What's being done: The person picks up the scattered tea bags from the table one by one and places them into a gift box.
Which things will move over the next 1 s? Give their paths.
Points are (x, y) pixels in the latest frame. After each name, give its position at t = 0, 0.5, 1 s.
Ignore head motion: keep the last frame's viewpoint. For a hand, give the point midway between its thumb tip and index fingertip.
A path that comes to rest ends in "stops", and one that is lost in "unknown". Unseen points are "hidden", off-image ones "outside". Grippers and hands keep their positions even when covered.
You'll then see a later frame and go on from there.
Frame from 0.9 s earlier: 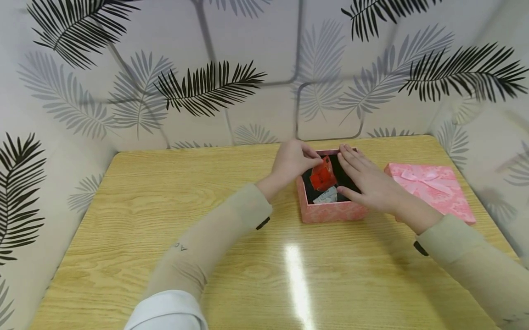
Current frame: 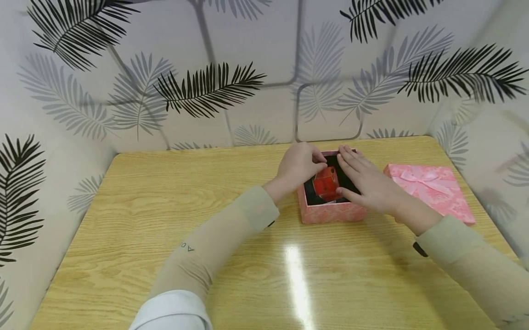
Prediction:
left hand: (323, 164) (320, 162) (310, 159)

